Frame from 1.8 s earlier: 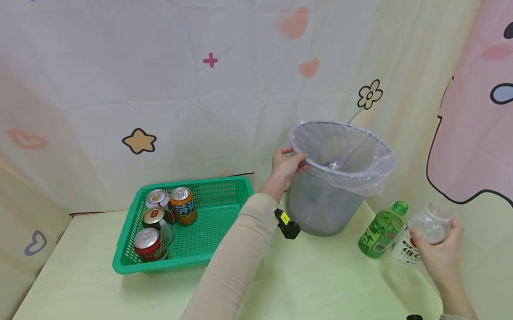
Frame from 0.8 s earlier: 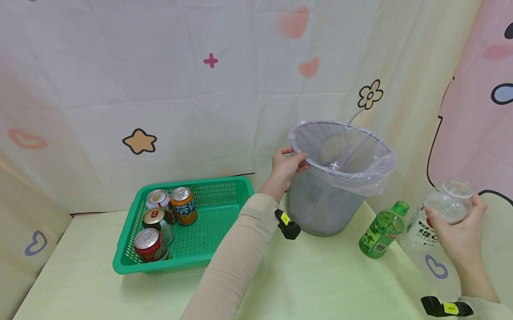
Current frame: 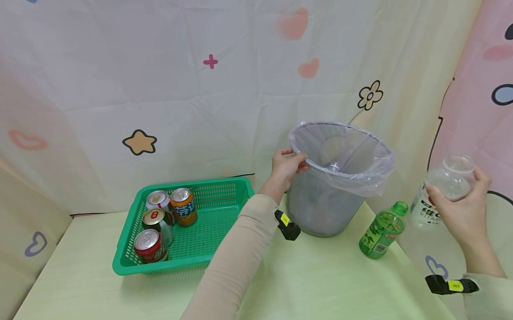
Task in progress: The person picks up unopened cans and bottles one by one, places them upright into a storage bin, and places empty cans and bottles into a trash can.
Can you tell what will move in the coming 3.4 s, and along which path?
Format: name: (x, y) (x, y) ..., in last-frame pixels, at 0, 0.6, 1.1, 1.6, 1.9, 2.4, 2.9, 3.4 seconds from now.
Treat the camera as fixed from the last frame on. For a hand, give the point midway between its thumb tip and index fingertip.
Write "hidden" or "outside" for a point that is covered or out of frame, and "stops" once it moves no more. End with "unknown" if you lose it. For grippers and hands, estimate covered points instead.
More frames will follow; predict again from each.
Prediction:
clear wide-mouth plastic bottle with white label: (442, 191) (442, 173) (435, 159) (431, 149) (427, 143) (420, 132) (411, 124) (400, 118)
right hand: (435, 176) (434, 159) (426, 145) (421, 137) (416, 130) (407, 121) (397, 112) (385, 107)

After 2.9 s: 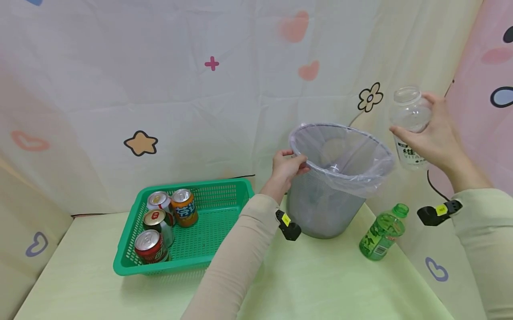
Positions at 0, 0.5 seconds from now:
clear wide-mouth plastic bottle with white label: (410, 126) (399, 120)
right hand: (397, 114) (385, 109)

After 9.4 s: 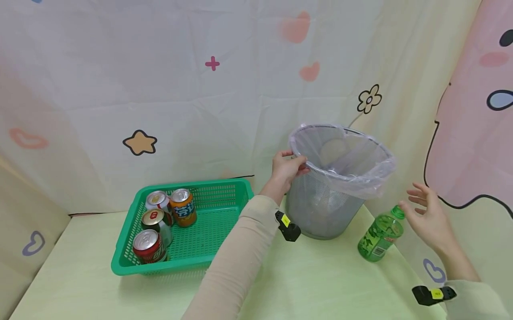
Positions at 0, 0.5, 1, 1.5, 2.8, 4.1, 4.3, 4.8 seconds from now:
green plastic tea bottle: (381, 235) (381, 235) (381, 235) (381, 235) (382, 233) (391, 224) (393, 221) (403, 212)
right hand: (399, 189) (394, 196) (391, 205) (388, 213) (382, 218) (389, 207) (391, 204) (399, 194)

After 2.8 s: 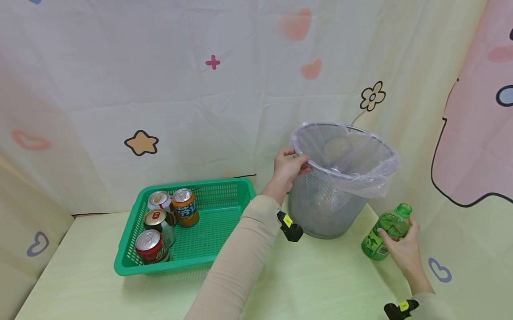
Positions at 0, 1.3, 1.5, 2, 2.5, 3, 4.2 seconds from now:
green plastic tea bottle: (386, 233) (395, 223) (398, 221) (408, 212) (412, 200) (417, 183) (421, 148)
right hand: (386, 218) (393, 206) (395, 203) (404, 193) (404, 181) (409, 166) (406, 130)

